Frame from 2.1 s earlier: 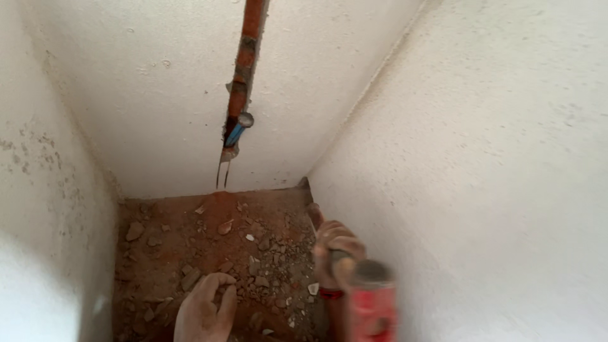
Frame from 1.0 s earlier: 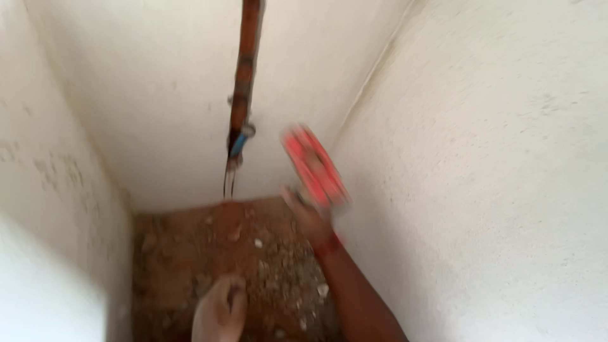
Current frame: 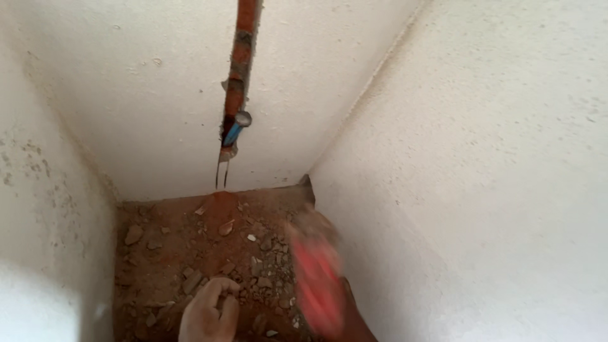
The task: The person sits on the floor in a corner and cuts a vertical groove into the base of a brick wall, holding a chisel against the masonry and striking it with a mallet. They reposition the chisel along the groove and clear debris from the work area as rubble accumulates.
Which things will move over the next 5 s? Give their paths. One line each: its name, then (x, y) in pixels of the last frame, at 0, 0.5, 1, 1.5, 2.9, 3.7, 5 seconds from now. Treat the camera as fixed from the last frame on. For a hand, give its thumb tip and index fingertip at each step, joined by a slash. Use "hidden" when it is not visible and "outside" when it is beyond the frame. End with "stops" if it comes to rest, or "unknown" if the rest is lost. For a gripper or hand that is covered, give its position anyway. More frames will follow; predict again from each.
red-headed mallet with wooden handle: (316, 274) (325, 253) (300, 115) (268, 178) (300, 301) stops
blue steel chisel: (235, 131) (235, 131) (235, 131) (235, 131) hidden (227, 137) (232, 168)
left hand: (229, 298)/(232, 296) (224, 300)/(228, 296) (224, 291)/(227, 291) (230, 291)/(234, 291) (238, 120)/(218, 117) (223, 124)/(205, 127) (215, 147)/(201, 151)
right hand: (278, 208)/(281, 191) (295, 259)/(305, 234) (264, 146)/(275, 157) (243, 175)/(254, 162) (325, 298)/(329, 296) (324, 300)/(327, 299) (326, 296)/(329, 296)

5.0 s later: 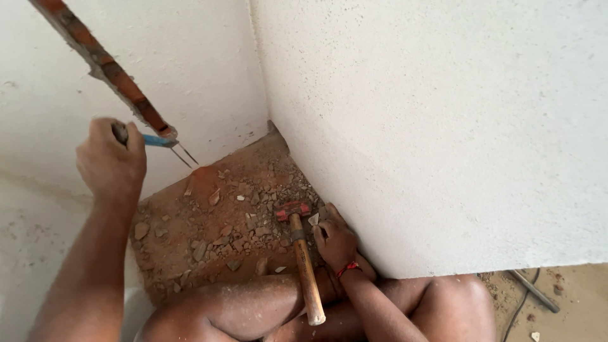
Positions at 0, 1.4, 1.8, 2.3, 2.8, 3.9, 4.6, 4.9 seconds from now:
red-headed mallet with wooden handle: (298, 237) (298, 237) (298, 237) (304, 230) (308, 222) (222, 202) (149, 234) (150, 222)
blue steel chisel: (147, 140) (156, 146) (154, 150) (158, 142) (149, 151) (149, 142) (148, 148) (147, 149)
left hand: (130, 126)/(119, 136) (154, 161)/(146, 160) (157, 162)/(143, 154) (173, 141)/(161, 138) (171, 136)/(169, 135) (172, 124)/(176, 126) (167, 132)/(170, 133) (162, 144)/(170, 139)
right hand: (312, 221)/(316, 220) (315, 221)/(319, 220) (312, 222)/(318, 220) (291, 254)/(312, 242) (308, 241)/(325, 209) (222, 227)/(240, 208) (174, 238)/(201, 220) (166, 221)/(188, 205)

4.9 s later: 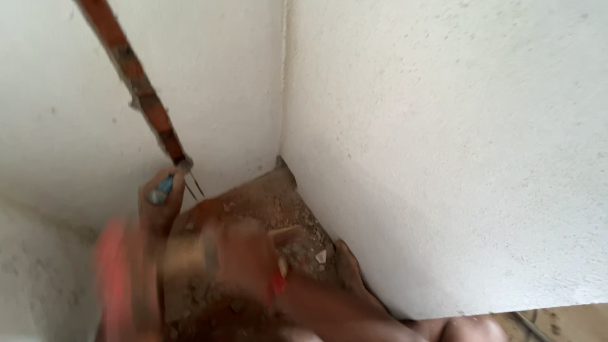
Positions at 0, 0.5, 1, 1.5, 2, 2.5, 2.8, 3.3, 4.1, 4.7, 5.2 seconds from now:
red-headed mallet with wooden handle: (163, 264) (258, 254) (263, 259) (164, 288) (181, 231) (171, 231) (271, 268) (176, 252) (314, 242) (322, 280) (315, 241)
blue steel chisel: (164, 187) (164, 192) (166, 189) (172, 183) (167, 185) (168, 186) (168, 187) (169, 177) (171, 158) (153, 168) (187, 142)
left hand: (175, 181)/(182, 177) (182, 174)/(182, 172) (183, 174)/(182, 172) (189, 170)/(188, 169) (184, 182)/(185, 180) (181, 173)/(181, 177) (187, 175)/(185, 174) (186, 169)/(189, 166) (191, 161)/(192, 160) (179, 161)/(179, 162) (197, 151)/(188, 151)
right hand: (186, 263)/(207, 245) (185, 322)/(192, 293) (181, 324)/(191, 316) (215, 293)/(223, 270) (208, 257)/(223, 244) (196, 259)/(209, 242) (182, 333)/(189, 302) (201, 272)/(217, 248) (302, 271)/(314, 251) (319, 313)/(321, 296) (310, 272)/(317, 255)

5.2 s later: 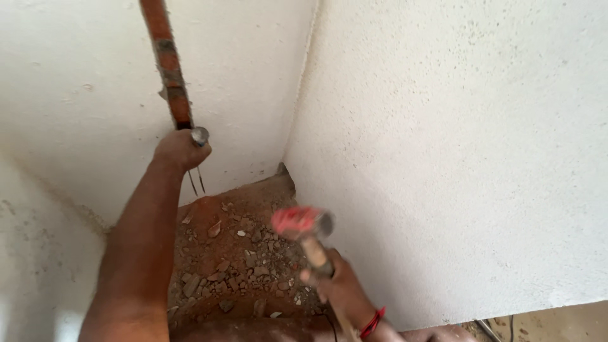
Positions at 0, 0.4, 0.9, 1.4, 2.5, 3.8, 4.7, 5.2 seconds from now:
red-headed mallet with wooden handle: (311, 244) (412, 135) (359, 114) (285, 150) (238, 151) (240, 147) (348, 129) (261, 144)
blue steel chisel: (199, 139) (209, 142) (207, 142) (209, 142) (204, 144) (210, 145) stops
left hand: (207, 148)/(198, 148) (216, 151)/(209, 147) (214, 152)/(206, 151) (216, 153)/(210, 148) (215, 148)/(211, 142) (216, 153)/(205, 153) (219, 152)/(207, 152) (220, 158)/(210, 154)
right hand: (303, 273)/(311, 258) (328, 169)/(324, 157) (314, 151)/(320, 149) (277, 184)/(286, 178) (249, 183)/(256, 167) (253, 183)/(260, 170) (320, 177)/(330, 168) (272, 186)/(276, 177)

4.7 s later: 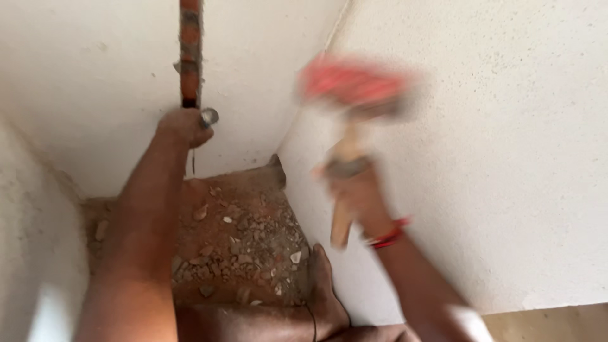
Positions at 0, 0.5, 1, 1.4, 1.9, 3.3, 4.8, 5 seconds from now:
red-headed mallet with wooden handle: (352, 125) (260, 128) (370, 80) (329, 148) (346, 210) (340, 183) (307, 124) (503, 33)
blue steel chisel: (206, 120) (208, 122) (205, 126) (208, 134) (189, 116) (194, 124) (203, 121) (204, 124)
left hand: (211, 131)/(198, 128) (212, 137)/(201, 131) (209, 138)/(195, 137) (222, 146)/(201, 131) (205, 122)/(183, 129) (207, 127)/(191, 130) (213, 128)/(200, 125) (213, 129)/(203, 127)
right hand: (319, 168)/(329, 161) (266, 172)/(270, 163) (293, 115)/(303, 99) (314, 190)/(323, 184) (327, 245)/(339, 238) (320, 219)/(330, 212) (301, 166)/(307, 157) (399, 75)/(413, 54)

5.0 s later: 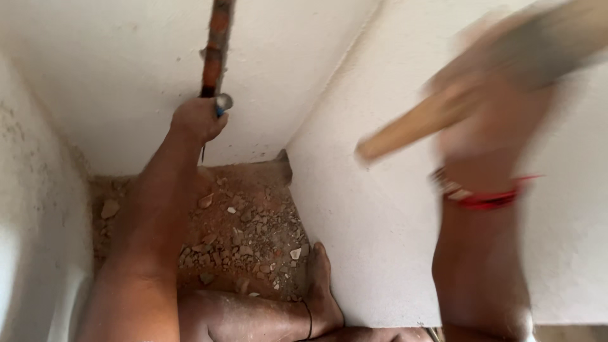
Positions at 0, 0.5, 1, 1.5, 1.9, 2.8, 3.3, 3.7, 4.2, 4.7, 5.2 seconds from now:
red-headed mallet with wooden handle: (561, 38) (319, 118) (255, 108) (534, 87) (262, 136) (268, 140) (474, 144) (267, 143) (319, 273) (310, 284) (312, 282)
blue steel chisel: (220, 108) (218, 110) (222, 113) (221, 112) (220, 117) (223, 117) (222, 112) (226, 112) (219, 146) (214, 177) (204, 172)
left hand: (229, 114)/(218, 112) (229, 116)/(218, 111) (227, 119)/(220, 118) (229, 117)/(219, 115) (227, 117)/(219, 113) (228, 124)/(222, 120) (229, 120)/(215, 118) (227, 117)/(222, 115) (231, 140)/(222, 143) (226, 164)/(220, 163) (221, 164)/(213, 154)
right hand: (443, 72)/(458, 53) (318, 157)/(325, 154) (290, 128)/(293, 123) (432, 134)/(439, 124) (275, 161)/(277, 153) (280, 176)/(287, 168) (504, 133)/(521, 110) (285, 175)/(286, 167) (310, 306)/(316, 302) (300, 312)/(306, 313) (298, 314)/(306, 316)

